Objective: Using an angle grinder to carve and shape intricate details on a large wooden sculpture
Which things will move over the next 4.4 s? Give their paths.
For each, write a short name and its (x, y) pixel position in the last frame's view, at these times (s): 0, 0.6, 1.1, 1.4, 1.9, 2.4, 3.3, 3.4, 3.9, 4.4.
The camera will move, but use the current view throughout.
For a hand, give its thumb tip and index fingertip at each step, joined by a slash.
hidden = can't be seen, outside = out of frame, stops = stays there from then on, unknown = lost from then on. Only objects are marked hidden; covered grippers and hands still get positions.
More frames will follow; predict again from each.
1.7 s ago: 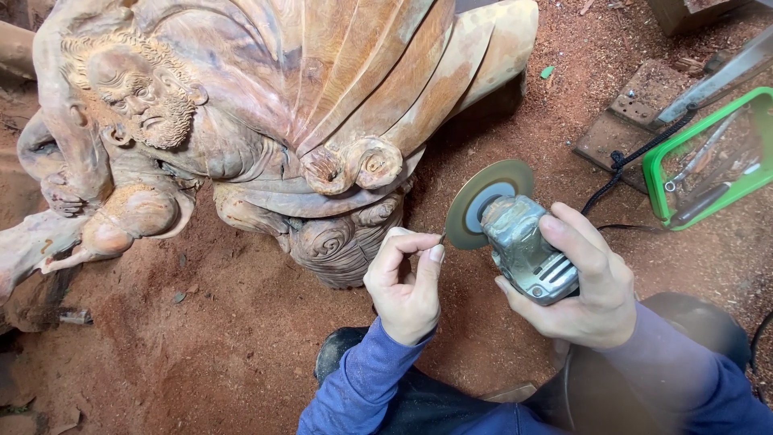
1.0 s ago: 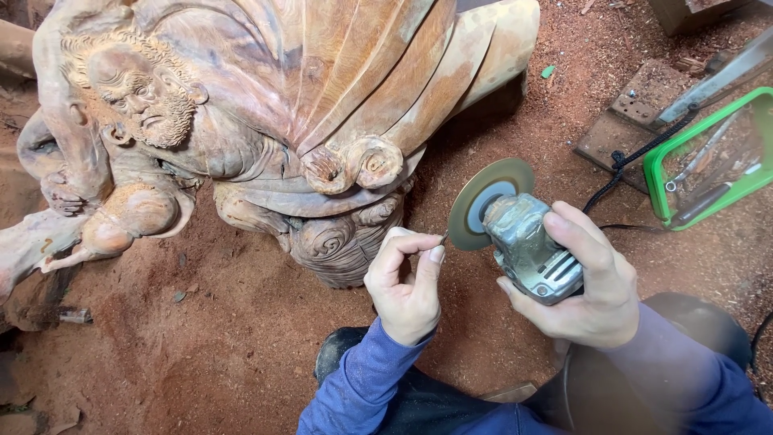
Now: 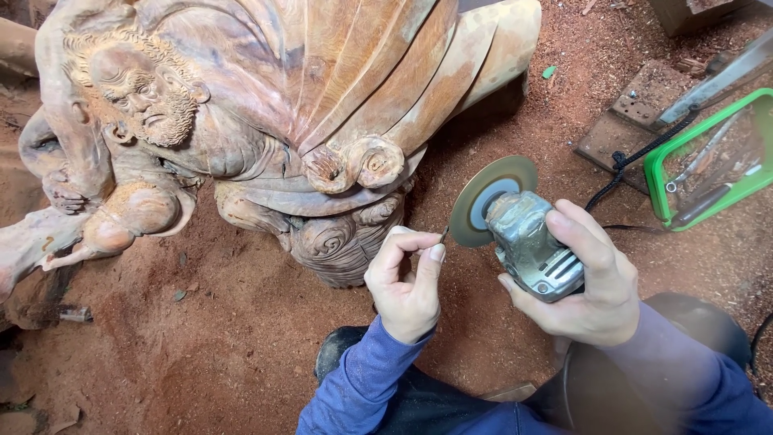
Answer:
right hand: (505, 281)/(557, 220) (502, 280)/(553, 223) (513, 278)/(573, 210) (513, 276)/(575, 209) (506, 281)/(560, 218) (503, 284)/(554, 222) stops

